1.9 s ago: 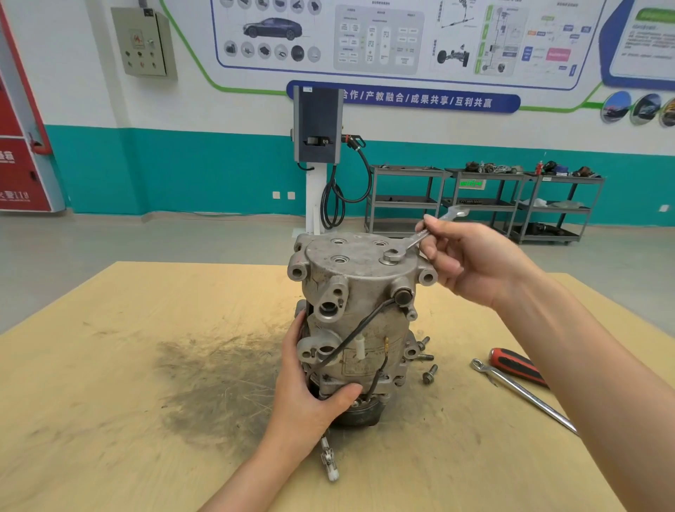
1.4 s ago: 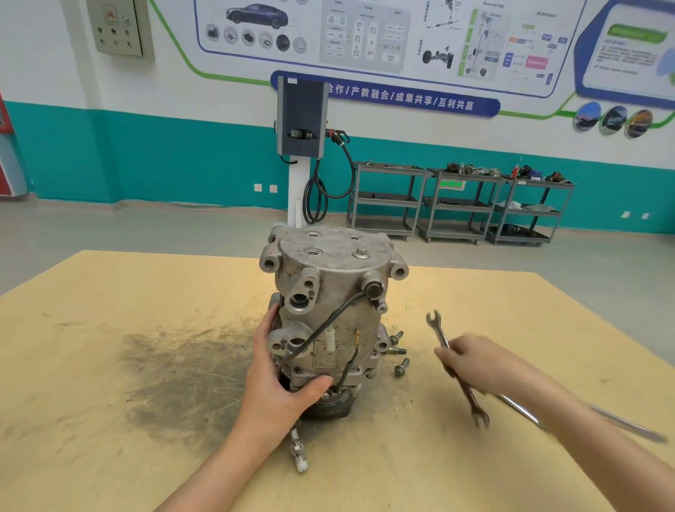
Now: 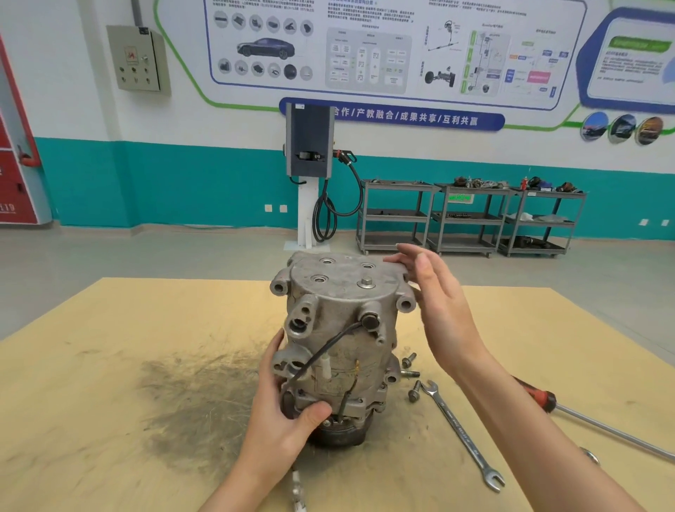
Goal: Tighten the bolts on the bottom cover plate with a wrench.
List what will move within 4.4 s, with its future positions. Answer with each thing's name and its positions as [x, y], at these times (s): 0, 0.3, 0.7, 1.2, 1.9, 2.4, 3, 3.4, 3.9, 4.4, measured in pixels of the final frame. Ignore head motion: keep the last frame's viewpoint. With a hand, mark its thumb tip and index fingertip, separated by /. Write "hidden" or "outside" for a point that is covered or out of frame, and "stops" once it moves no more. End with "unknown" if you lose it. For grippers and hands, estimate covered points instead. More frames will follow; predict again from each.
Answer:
steel hex flange bolt: [415, 393] [415, 393] [419, 392] [411, 367] [375, 265] [369, 268] [373, 273] [377, 275] [371, 274] [371, 275]
left hand: [338, 406]/[288, 333] [281, 389]/[261, 327] [341, 438]/[267, 319] [357, 421]/[269, 328] [353, 418]/[271, 322] stops
right hand: [417, 257]/[397, 248] [452, 310]/[436, 278] [413, 386]/[404, 371] [407, 367]/[409, 368] [378, 250]/[370, 253] [369, 266]/[353, 254] [366, 267]/[367, 272] [381, 254]/[353, 262] [365, 274]/[362, 275] [361, 268]/[358, 271]

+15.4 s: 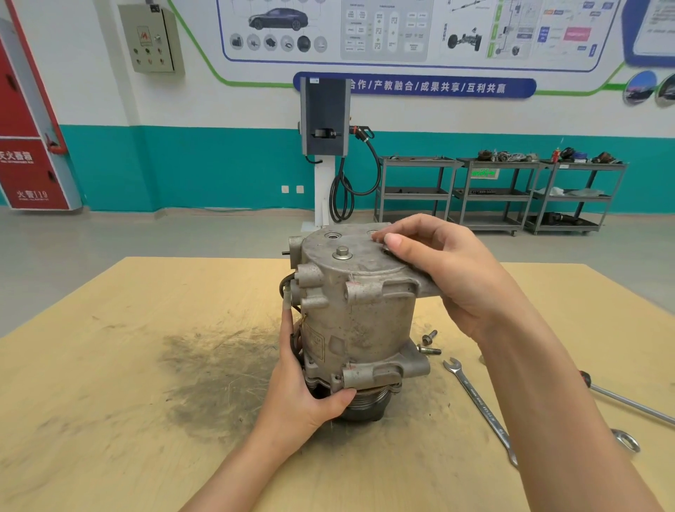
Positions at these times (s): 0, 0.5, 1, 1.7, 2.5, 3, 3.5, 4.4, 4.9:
right hand: [382, 242]/[378, 240] [377, 243]/[379, 242] [376, 241]/[386, 242] [376, 236]/[384, 247] [375, 236]/[387, 248] [374, 235]/[385, 252] [381, 237]/[386, 247] [386, 241]/[376, 241] [377, 239]/[379, 240]

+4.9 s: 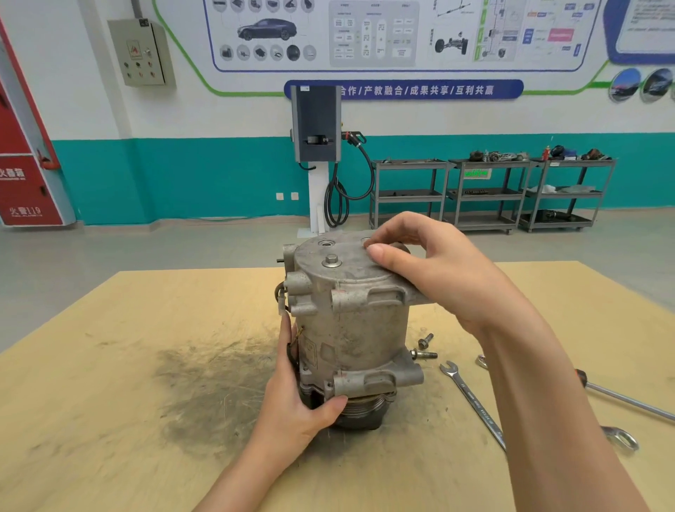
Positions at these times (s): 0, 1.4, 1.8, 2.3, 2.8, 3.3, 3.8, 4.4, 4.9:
right hand: [365, 247]/[368, 247] [372, 255]/[362, 251] [366, 253]/[377, 260] [368, 256]/[386, 257] [367, 257]/[381, 258] [371, 256]/[377, 257] [371, 255]/[373, 256] [375, 258]/[374, 255] [376, 258]/[369, 256]

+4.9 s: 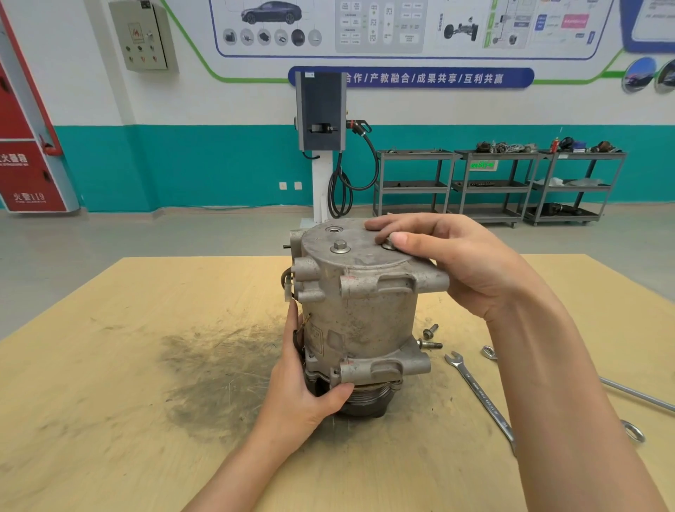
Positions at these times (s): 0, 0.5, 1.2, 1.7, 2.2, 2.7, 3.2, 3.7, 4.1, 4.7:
right hand: [385, 244]/[378, 242] [387, 242]/[379, 242] [382, 243]/[383, 245] [384, 242]/[379, 235] [385, 243]/[385, 240] [378, 242]/[385, 242] [388, 239]/[378, 236] [409, 194]/[372, 203] [401, 189]/[369, 195] [399, 238]/[395, 234]

